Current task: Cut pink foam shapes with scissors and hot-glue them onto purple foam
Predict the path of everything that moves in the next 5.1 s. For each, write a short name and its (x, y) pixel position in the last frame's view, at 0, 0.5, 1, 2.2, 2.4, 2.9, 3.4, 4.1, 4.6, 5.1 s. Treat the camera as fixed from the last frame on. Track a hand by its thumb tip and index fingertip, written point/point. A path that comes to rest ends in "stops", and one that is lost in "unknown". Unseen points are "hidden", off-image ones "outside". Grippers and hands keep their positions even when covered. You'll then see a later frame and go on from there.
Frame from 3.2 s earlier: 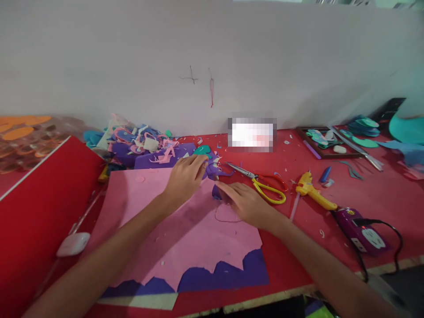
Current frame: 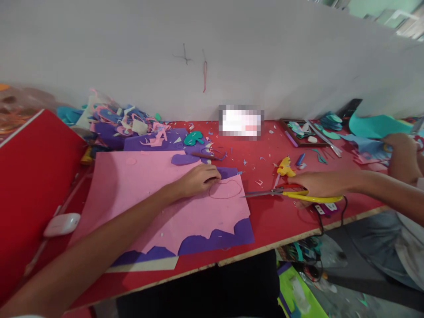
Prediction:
scissors with yellow and red handles: (281, 192) (284, 181) (283, 185) (271, 193) (268, 195) (257, 199) (258, 205) (254, 208) (251, 210) (258, 213)
small pink foam piece with traced outline: hidden hidden hidden hidden hidden hidden hidden (228, 188) (226, 175) (227, 182)
left hand: (217, 179)/(218, 182) (216, 177)/(218, 181) (215, 178)/(217, 182) (215, 178)/(217, 183) (215, 178)/(217, 183) (215, 179)/(217, 183) (217, 179)/(218, 183) (218, 181)/(219, 185) (215, 171)/(213, 175) (219, 176)/(219, 179)
right hand: (279, 185)/(289, 184) (299, 196)/(297, 181) (297, 199)/(299, 185) (279, 198)/(283, 191) (275, 202)/(278, 195) (263, 203)/(269, 195) (264, 216)/(271, 204) unknown

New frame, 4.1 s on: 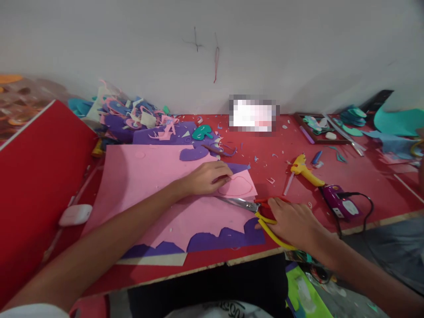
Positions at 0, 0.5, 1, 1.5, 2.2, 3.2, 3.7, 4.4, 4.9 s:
scissors with yellow and red handles: (265, 206) (262, 208) (269, 212) (254, 211) (251, 210) (257, 208) (252, 205) (249, 204) (245, 202)
small pink foam piece with traced outline: (238, 185) (236, 172) (237, 179) (237, 180) (236, 172) (232, 165) stops
left hand: (229, 178)/(229, 181) (226, 167)/(223, 171) (230, 172)/(229, 176) (231, 173)/(229, 176) (227, 169)/(225, 172) (225, 163)/(221, 165) stops

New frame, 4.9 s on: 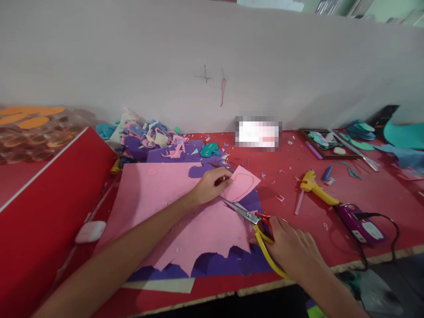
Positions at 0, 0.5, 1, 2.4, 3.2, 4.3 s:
scissors with yellow and red handles: (255, 220) (254, 221) (271, 226) (256, 225) (251, 219) (256, 215)
small pink foam piece with traced outline: (242, 184) (240, 183) (242, 183) (234, 173) (236, 175) (228, 165)
left hand: (233, 180)/(232, 182) (232, 179)/(229, 182) (234, 182)/(229, 184) (228, 175)/(220, 177) (231, 176)/(221, 178) (224, 171)/(224, 169)
right hand: (258, 232)/(270, 229) (257, 230)/(269, 229) (271, 240)/(284, 238) (257, 238)/(271, 240) (254, 231)/(267, 232) (255, 228)/(271, 231)

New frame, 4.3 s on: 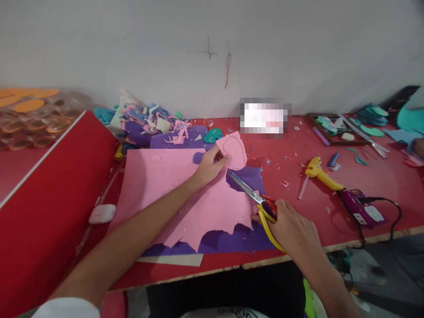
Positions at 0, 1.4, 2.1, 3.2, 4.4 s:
scissors with yellow and red handles: (259, 200) (258, 197) (265, 197) (257, 193) (248, 147)
small pink foam piece with traced outline: (233, 150) (234, 152) (229, 147) (233, 151) (217, 69)
left hand: (228, 157)/(228, 155) (231, 158)/(228, 156) (230, 154)/(225, 153) (233, 158)/(228, 157) (227, 88)/(220, 84)
right hand: (258, 211)/(274, 214) (256, 208)/(271, 212) (266, 208)/(277, 212) (257, 205)/(269, 206) (256, 148)/(231, 166)

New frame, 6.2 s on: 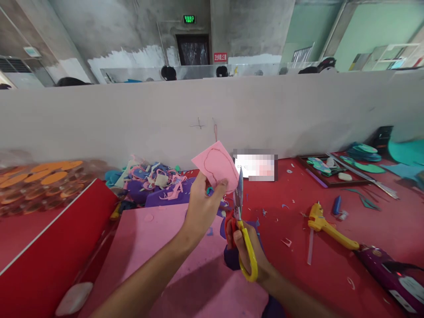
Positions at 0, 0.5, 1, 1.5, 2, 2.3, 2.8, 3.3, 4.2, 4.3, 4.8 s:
small pink foam piece with traced outline: (217, 166) (215, 166) (214, 164) (212, 165) (209, 164) (208, 164) (215, 168) (225, 175) (228, 180) (228, 180) (225, 179)
left hand: (225, 179)/(221, 182) (224, 178)/(220, 180) (221, 175)/(219, 175) (221, 175)/(220, 173) (220, 174)/(219, 181) (219, 174)/(218, 184) (225, 180)/(222, 191) (230, 186)/(227, 195) (235, 189)/(215, 200) (235, 189)/(215, 200) (232, 186)/(221, 198)
right hand: (236, 232)/(230, 238) (236, 232)/(233, 241) (234, 235)/(234, 243) (233, 235)/(234, 245) (231, 236)/(233, 245) (231, 236)/(234, 244) (230, 234)/(227, 237) (232, 228)/(225, 230) (239, 232)/(229, 234) (242, 233)/(230, 237) (237, 228)/(232, 237)

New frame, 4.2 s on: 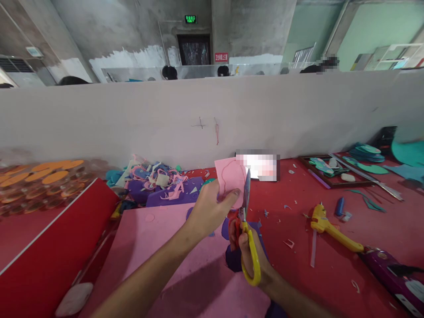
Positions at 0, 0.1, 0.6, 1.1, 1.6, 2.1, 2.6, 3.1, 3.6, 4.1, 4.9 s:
small pink foam piece with traced outline: (231, 180) (231, 180) (227, 179) (224, 180) (221, 177) (218, 178) (223, 179) (226, 181) (229, 181) (230, 182) (234, 188)
left hand: (237, 189)/(217, 200) (237, 189)/(217, 201) (235, 187)/(223, 198) (226, 178)/(219, 190) (223, 175)/(212, 189) (220, 174)/(210, 189) (224, 179)/(211, 190) (228, 182)/(216, 193) (226, 183)/(216, 197) (228, 184)/(217, 197) (231, 191)/(216, 200)
right hand: (242, 234)/(230, 235) (244, 234)/(232, 237) (239, 229)/(234, 238) (239, 233)/(237, 242) (236, 234)/(238, 244) (233, 232)/(236, 245) (236, 235)/(221, 232) (240, 233)/(225, 236) (241, 237)/(224, 235) (241, 237)/(225, 235) (246, 235)/(229, 229)

